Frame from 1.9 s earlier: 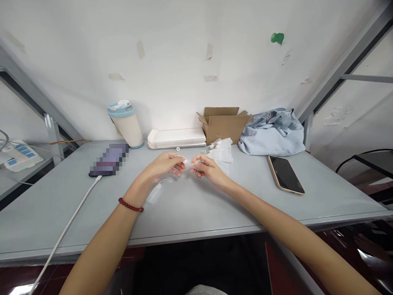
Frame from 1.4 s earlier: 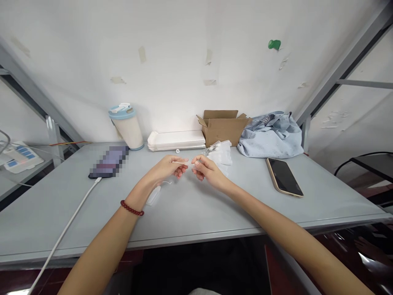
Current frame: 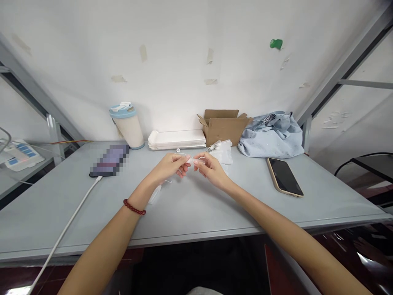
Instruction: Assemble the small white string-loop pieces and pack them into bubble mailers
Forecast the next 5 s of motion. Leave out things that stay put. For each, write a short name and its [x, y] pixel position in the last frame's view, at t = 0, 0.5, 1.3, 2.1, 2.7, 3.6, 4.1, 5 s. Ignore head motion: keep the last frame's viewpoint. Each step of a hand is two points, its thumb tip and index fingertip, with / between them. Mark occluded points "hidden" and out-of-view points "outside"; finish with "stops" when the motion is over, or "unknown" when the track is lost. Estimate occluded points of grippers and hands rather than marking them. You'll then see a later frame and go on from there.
small translucent white string-loop piece: [193, 162] [195, 160] [205, 148] hidden hidden hidden hidden hidden
small translucent white string-loop piece: [155, 194] [155, 194] [155, 194] [155, 194] [153, 198] [180, 162] [181, 161] [183, 158]
left hand: [192, 156]/[189, 169] [195, 159]/[189, 170] [176, 158]/[180, 155] [174, 157]/[181, 153] [171, 159]/[175, 160] [180, 154]/[181, 152] [179, 152]/[180, 149] [179, 155]/[179, 152]
right hand: [194, 161]/[194, 160] [197, 157]/[200, 167] [207, 150]/[204, 149] [165, 209]/[161, 196] [153, 209]/[154, 196] [183, 174]/[176, 169] [185, 171]/[178, 168] [190, 167]/[181, 165]

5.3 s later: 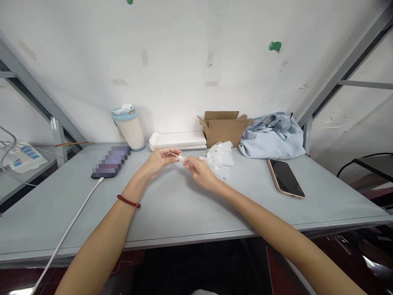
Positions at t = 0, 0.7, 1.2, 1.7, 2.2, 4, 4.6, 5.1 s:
small translucent white string-loop piece: [184, 161] [185, 160] [186, 160] [185, 159] [187, 160] [194, 160] stops
left hand: [181, 159]/[180, 154] [180, 155]/[181, 146] [183, 156]/[182, 157] [183, 157]/[184, 155] [187, 155]/[183, 165] [188, 159]/[184, 167] [190, 160]/[186, 166] [193, 160]/[189, 168]
right hand: [191, 166]/[183, 167] [187, 160]/[191, 161] [184, 162]/[189, 160] [188, 155]/[195, 166] [191, 155]/[194, 165] unknown

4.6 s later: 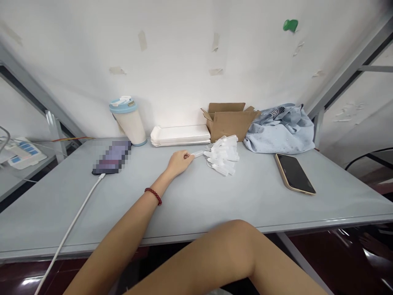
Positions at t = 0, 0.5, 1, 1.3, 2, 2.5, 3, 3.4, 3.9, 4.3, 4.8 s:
small translucent white string-loop piece: [198, 154] [198, 155] [202, 153] [204, 150] [202, 152] [203, 153] [202, 155] [202, 157] [202, 157] [201, 155] [185, 143]
left hand: [193, 156]/[189, 161] [196, 155]/[193, 164] [196, 152]/[195, 160] [194, 153]/[192, 160] [193, 152]/[195, 157] [194, 152]/[195, 157] [195, 155]/[195, 160] [195, 157]/[196, 163] [196, 157]/[197, 162] [193, 152]/[193, 159] [176, 143]/[175, 147]

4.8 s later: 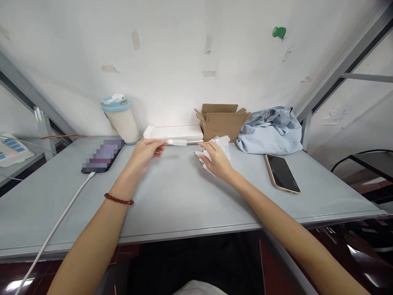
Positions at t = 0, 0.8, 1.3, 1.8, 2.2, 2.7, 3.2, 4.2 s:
small translucent white string-loop piece: [177, 143] [159, 152] stops
left hand: [168, 142]/[168, 146] [153, 153]/[151, 155] [167, 151]/[166, 155] [181, 152]/[181, 159] [182, 150]/[181, 160] [184, 151]/[184, 159] [184, 151]/[184, 159] [186, 155]/[184, 163]
right hand: [199, 155]/[196, 146] [205, 158]/[199, 155] [204, 150]/[200, 147] [204, 150]/[199, 147] [204, 150]/[200, 147] [202, 151]/[199, 148] [202, 152]/[199, 148] [202, 155]/[197, 152]

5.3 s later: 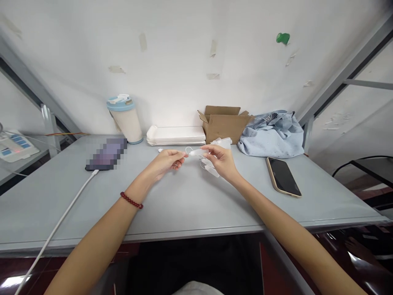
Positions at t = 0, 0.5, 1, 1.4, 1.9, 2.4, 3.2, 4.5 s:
small translucent white string-loop piece: [196, 152] [194, 155] [171, 149] stops
small translucent white string-loop piece: hidden hidden hidden [208, 169] [207, 173] [203, 166] [205, 171] [200, 165]
left hand: [188, 153]/[188, 159] [189, 155]/[188, 160] [163, 146]/[164, 151] [162, 145]/[163, 148] [168, 146]/[169, 148] [190, 161]/[188, 166] [193, 164]/[193, 165] [194, 163]/[192, 161]
right hand: [205, 154]/[201, 150] [203, 157]/[199, 152] [205, 158]/[204, 161] [207, 163]/[211, 168] [207, 176]/[209, 173] [203, 169]/[206, 170] [200, 164]/[205, 172] [200, 165]/[203, 173]

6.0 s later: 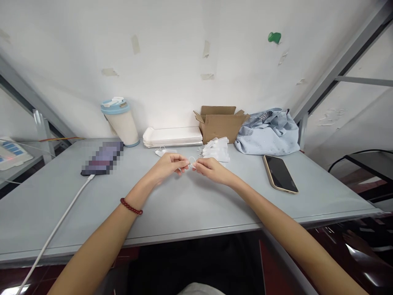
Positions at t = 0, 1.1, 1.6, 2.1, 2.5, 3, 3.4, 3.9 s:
small translucent white string-loop piece: [193, 164] [185, 158] [161, 157] [166, 157] [168, 163] hidden hidden hidden
left hand: [191, 162]/[189, 166] [177, 153]/[173, 159] [155, 156]/[151, 159] [159, 154]/[156, 157] [169, 153]/[169, 156] [186, 159]/[184, 162] [187, 159]/[187, 165] [188, 160]/[188, 166]
right hand: [194, 164]/[201, 173] [193, 166]/[196, 165] [199, 172]/[198, 164] [203, 172]/[201, 165] [201, 166]/[199, 164] [198, 164]/[195, 163] [197, 159]/[195, 165] [198, 159]/[194, 165]

